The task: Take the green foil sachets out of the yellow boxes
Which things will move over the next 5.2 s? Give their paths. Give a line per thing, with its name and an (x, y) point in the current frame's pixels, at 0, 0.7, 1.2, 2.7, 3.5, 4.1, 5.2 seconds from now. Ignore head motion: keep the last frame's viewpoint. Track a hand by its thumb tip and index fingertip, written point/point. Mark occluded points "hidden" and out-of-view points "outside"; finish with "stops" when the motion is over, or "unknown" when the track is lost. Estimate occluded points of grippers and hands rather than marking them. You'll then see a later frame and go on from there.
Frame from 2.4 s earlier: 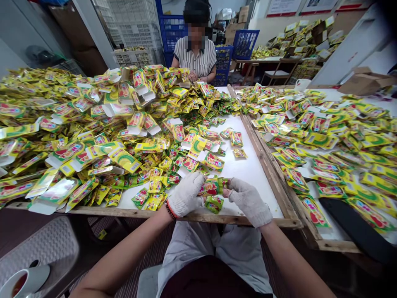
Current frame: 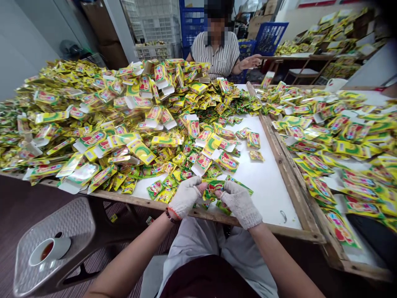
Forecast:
yellow printed box: (202, 164) (202, 164) (211, 168) (236, 198) (237, 197) (297, 159) hidden
bunch of green and yellow foil sachets: (213, 187) (287, 191) (262, 191) (254, 195) (247, 192) hidden hidden
left hand: (209, 184)/(208, 187) (243, 197)/(250, 187) (211, 171)/(207, 161) (235, 204)/(241, 189) (234, 204)/(240, 187) (238, 178)/(235, 177) (245, 178)/(239, 174)
right hand: (217, 191)/(217, 193) (284, 189)/(284, 190) (262, 187)/(260, 186) (254, 194)/(252, 189) (244, 198)/(243, 203) (299, 175)/(295, 176) (249, 177)/(245, 177)

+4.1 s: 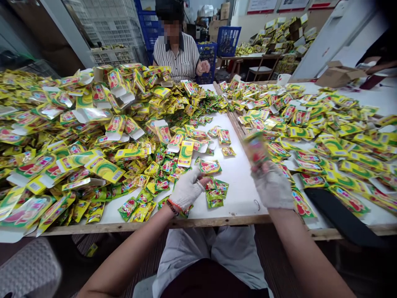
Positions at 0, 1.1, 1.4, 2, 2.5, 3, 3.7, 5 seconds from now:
yellow printed box: (185, 153) (185, 153) (185, 153) (188, 146) (205, 175) (200, 187) (208, 194) (229, 166)
bunch of green and yellow foil sachets: (217, 187) (217, 180) (217, 179) (221, 176) (221, 179) (225, 181) (219, 188) hidden
left hand: (209, 180)/(207, 179) (214, 179)/(211, 175) (215, 179)/(211, 174) (198, 159)/(188, 144) (205, 184)/(198, 163) (199, 193)/(199, 176) (200, 200)/(207, 181) (197, 175)/(196, 171)
right hand: (259, 167)/(257, 168) (219, 176)/(217, 176) (216, 177)/(216, 170) (218, 174)/(218, 173) (223, 175)/(214, 174) (223, 179)/(221, 178) (220, 187)/(222, 194) (244, 173)/(244, 175)

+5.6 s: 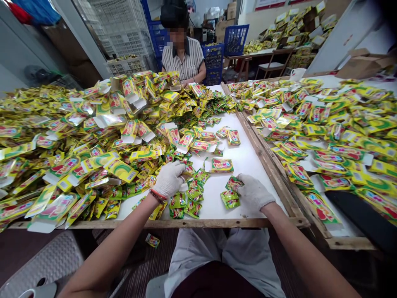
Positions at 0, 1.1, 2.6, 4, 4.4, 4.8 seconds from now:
yellow printed box: (221, 166) (222, 164) (224, 192) (215, 202) hidden hidden
bunch of green and yellow foil sachets: (234, 184) (239, 179) (241, 189) hidden hidden hidden
left hand: (186, 174)/(185, 175) (226, 177)/(224, 170) (218, 198)/(221, 185) (211, 203)/(207, 195) (158, 208)/(154, 203) (161, 209)/(165, 205)
right hand: (236, 185)/(236, 182) (237, 180)/(236, 178) (240, 187)/(240, 182) (215, 204)/(217, 205) (263, 164)/(262, 161) (239, 197)/(241, 193)

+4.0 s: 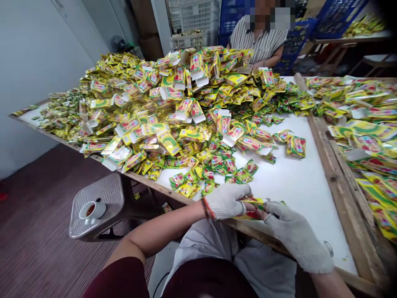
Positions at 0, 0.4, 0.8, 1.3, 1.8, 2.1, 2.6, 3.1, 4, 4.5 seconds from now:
yellow printed box: (194, 135) (194, 135) (194, 135) (194, 135) (194, 135) (194, 135) (213, 149) (231, 183) (243, 202) (245, 203)
bunch of green and yellow foil sachets: (280, 211) (280, 211) (282, 214) (252, 206) (237, 198) (242, 194) (259, 193) (270, 193) (265, 201) (263, 202)
left hand: (257, 209)/(251, 198) (193, 188)/(190, 181) (196, 189)/(200, 187) (198, 187)/(196, 185) (235, 197)/(224, 195) (240, 193)/(230, 193) (211, 151)/(214, 145) (237, 195)/(231, 172) (238, 211)/(248, 194) (239, 210)/(251, 190)
right hand: (258, 211)/(258, 213) (362, 196)/(360, 190) (285, 216)/(288, 213) (254, 207)/(253, 201) (242, 200)/(238, 194) (245, 194)/(241, 187) (263, 192)/(258, 188) (273, 192)/(271, 189) (266, 197)/(261, 194) (266, 200)/(264, 202)

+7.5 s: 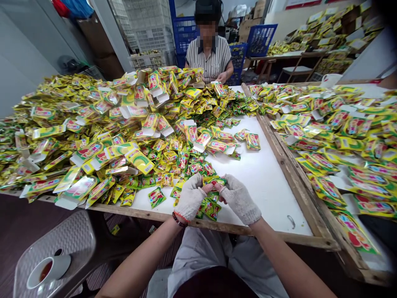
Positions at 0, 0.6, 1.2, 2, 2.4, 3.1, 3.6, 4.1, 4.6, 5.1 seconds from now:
yellow printed box: (140, 161) (134, 159) (194, 171) (209, 196) (213, 199) (216, 197) (216, 193) (217, 189) (286, 155) hidden
bunch of green and yellow foil sachets: (215, 185) (216, 188) (216, 184) (226, 193) (229, 190) hidden hidden hidden hidden hidden
left hand: (216, 185)/(211, 183) (152, 173)/(156, 158) (188, 174)/(187, 171) (203, 200)/(208, 187) (208, 203)/(213, 187) (211, 202)/(217, 186) (211, 193)/(212, 185) (212, 196)/(210, 182) (186, 184)/(185, 175) (168, 179)/(164, 181)
right hand: (216, 183)/(219, 186) (216, 187)/(215, 186) (219, 182)/(216, 181) (226, 191)/(224, 188) (226, 189)/(224, 187) (224, 200)/(215, 197) (224, 195)/(220, 195) (226, 194)/(228, 202) (280, 173)/(263, 179) (221, 185)/(220, 176)

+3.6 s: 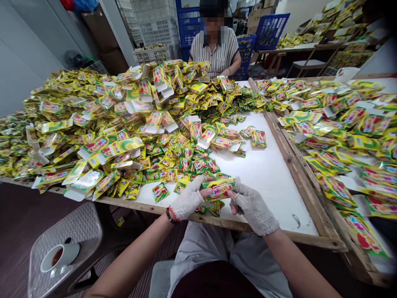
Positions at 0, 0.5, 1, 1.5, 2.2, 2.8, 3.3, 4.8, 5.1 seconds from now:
yellow printed box: (219, 189) (219, 185) (293, 152) hidden hidden hidden hidden hidden hidden
yellow printed box: (222, 143) (222, 143) (222, 143) (222, 143) (222, 143) (224, 141) (232, 177) (235, 190) (231, 187)
bunch of green and yellow foil sachets: hidden hidden (220, 180) (220, 178) (222, 184) (255, 170) (256, 176) (249, 190) (247, 184)
left hand: (214, 189)/(215, 181) (215, 192)/(213, 178) (188, 179)/(188, 171) (171, 174)/(167, 176) (221, 185)/(216, 185) (227, 150)/(230, 141) (230, 183)/(232, 170) (227, 195)/(234, 181) (226, 194)/(231, 179)
right hand: (227, 191)/(223, 191) (229, 190)/(231, 198) (286, 171)/(268, 176) (224, 181)/(223, 173) (225, 181)/(226, 182) (251, 167)/(252, 169) (252, 171)/(252, 173) (246, 187)/(243, 187) (246, 185)/(243, 182)

